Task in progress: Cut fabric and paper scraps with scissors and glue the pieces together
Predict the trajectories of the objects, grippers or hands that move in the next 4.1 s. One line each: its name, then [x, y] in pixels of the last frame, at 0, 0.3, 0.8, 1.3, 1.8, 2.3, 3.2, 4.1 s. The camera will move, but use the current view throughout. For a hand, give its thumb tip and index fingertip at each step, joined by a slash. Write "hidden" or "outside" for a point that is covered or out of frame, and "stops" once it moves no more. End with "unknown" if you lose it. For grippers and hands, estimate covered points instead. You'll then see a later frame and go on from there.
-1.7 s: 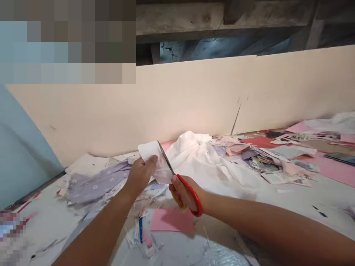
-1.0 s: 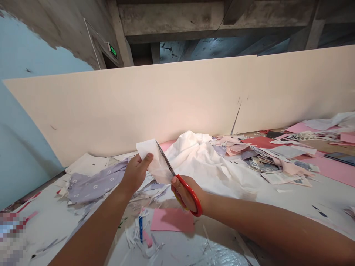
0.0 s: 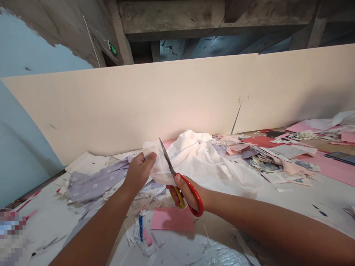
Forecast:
red and yellow scissors: [177, 180] [178, 179] [177, 180] [178, 181] [177, 182] [176, 182] [176, 181] [188, 158]
left hand: [156, 154]/[157, 160] [159, 156]/[159, 162] [160, 155]/[161, 158] [164, 159]/[161, 164] [158, 156]/[159, 162] [154, 155]/[155, 163] [155, 154]/[155, 163] [145, 146]/[148, 148]
right hand: [177, 173]/[171, 191] [177, 172]/[172, 188] [175, 174]/[179, 195] [175, 176]/[180, 198] [173, 178]/[180, 199] [171, 178]/[179, 200] [173, 179]/[179, 196] [173, 170]/[180, 163]

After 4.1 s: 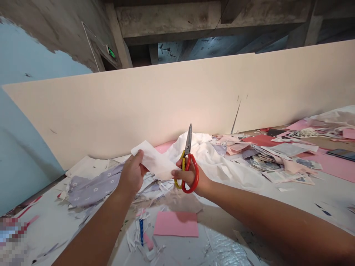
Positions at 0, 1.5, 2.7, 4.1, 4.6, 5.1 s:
red and yellow scissors: [187, 160] [195, 199] [193, 198] [169, 158] [179, 137] [186, 151]
small white fabric piece: [156, 161] [177, 224] [175, 223] [177, 200] [159, 154] [141, 151]
left hand: [143, 149]/[147, 151] [157, 228]/[156, 221] [153, 227]/[153, 217] [175, 189]/[177, 187] [161, 148]/[160, 144] [141, 140]/[141, 137]
right hand: [172, 172]/[179, 165] [205, 219]/[203, 209] [202, 213]/[205, 208] [174, 181]/[175, 171] [175, 150]/[178, 144] [185, 155]/[185, 159]

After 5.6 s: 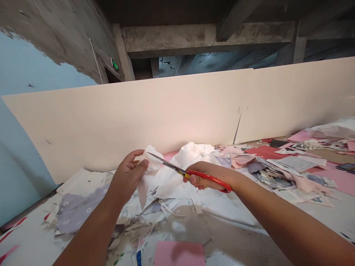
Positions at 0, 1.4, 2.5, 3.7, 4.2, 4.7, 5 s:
red and yellow scissors: [189, 173] [187, 174] [185, 175] [185, 178] [182, 178] stops
small white fabric piece: [149, 170] [150, 172] [149, 173] [149, 178] [151, 182] stops
left hand: [149, 159]/[146, 154] [152, 159]/[148, 152] [145, 162]/[144, 149] [150, 167]/[149, 152] [155, 165]/[145, 147] [156, 166]/[145, 147] [155, 165]/[142, 147]
right hand: [187, 179]/[187, 185] [183, 183]/[195, 185] [182, 185]/[194, 186] [180, 179]/[186, 191] [180, 176]/[184, 191] unknown

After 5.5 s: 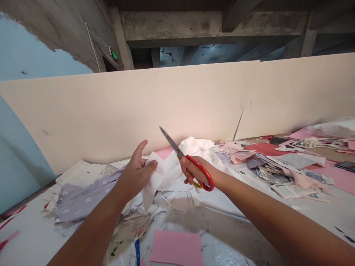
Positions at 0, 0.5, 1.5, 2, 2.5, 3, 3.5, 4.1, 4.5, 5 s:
red and yellow scissors: [185, 159] [195, 149] [202, 225] [194, 229] [194, 229] [200, 191] [179, 192] [196, 149] [181, 184] [173, 201]
small white fabric piece: [155, 176] [170, 174] [184, 257] [179, 254] [177, 251] [193, 240] [200, 252] [149, 183] [141, 153] [139, 155]
left hand: [158, 161]/[145, 142] [166, 184]/[163, 163] [163, 251]/[164, 233] [164, 247]/[158, 228] [162, 244]/[156, 228] [161, 225]/[161, 209] outside/[197, 223] [155, 177]/[154, 172] [136, 144]/[137, 148] [136, 150]/[137, 161]
right hand: [178, 160]/[185, 174] [183, 163]/[189, 161] [210, 258]/[207, 241] [204, 256]/[206, 247] [206, 254]/[206, 243] [205, 221]/[207, 208] [201, 228]/[195, 206] [182, 156]/[182, 159] [171, 190]/[177, 197] [171, 204]/[176, 220]

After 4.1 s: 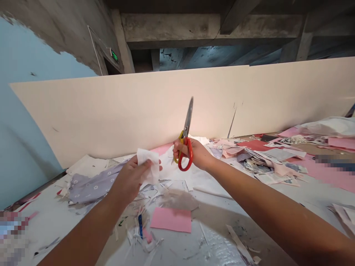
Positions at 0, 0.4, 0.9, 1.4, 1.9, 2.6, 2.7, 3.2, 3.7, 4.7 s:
red and yellow scissors: [185, 138] [173, 164] [168, 179] [169, 178] [170, 176] [170, 174] [170, 174] [170, 174] [170, 175] hidden
small white fabric piece: [149, 164] [143, 142] [141, 143] [143, 143] stops
left hand: [154, 159]/[153, 157] [139, 135]/[140, 139] [139, 139]/[140, 149] [147, 142]/[144, 144] [155, 147]/[147, 143] [155, 147]/[147, 144] [155, 147]/[146, 143] [155, 147]/[146, 144] [155, 149]/[147, 144] [154, 150]/[147, 145]
right hand: [174, 142]/[175, 146] [166, 167]/[171, 175] [166, 179]/[170, 194] [168, 177]/[167, 191] [169, 174]/[167, 188] [169, 173]/[168, 189] [169, 173]/[168, 189] [169, 172]/[170, 189] [167, 173]/[171, 190] unknown

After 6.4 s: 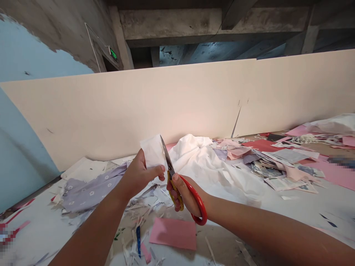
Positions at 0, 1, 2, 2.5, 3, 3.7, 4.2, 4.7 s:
red and yellow scissors: hidden [175, 179] [171, 186] [172, 184] [174, 182] [175, 181] [174, 182] [171, 188]
small white fabric piece: [154, 153] [152, 155] [149, 160] [149, 159] [153, 157] [154, 157] [152, 160] [149, 165]
left hand: [164, 167]/[158, 158] [156, 155]/[155, 154] [155, 155]/[148, 162] [156, 155]/[150, 162] [160, 159]/[157, 167] [164, 161]/[159, 168] [153, 154]/[155, 158] [154, 155]/[150, 162]

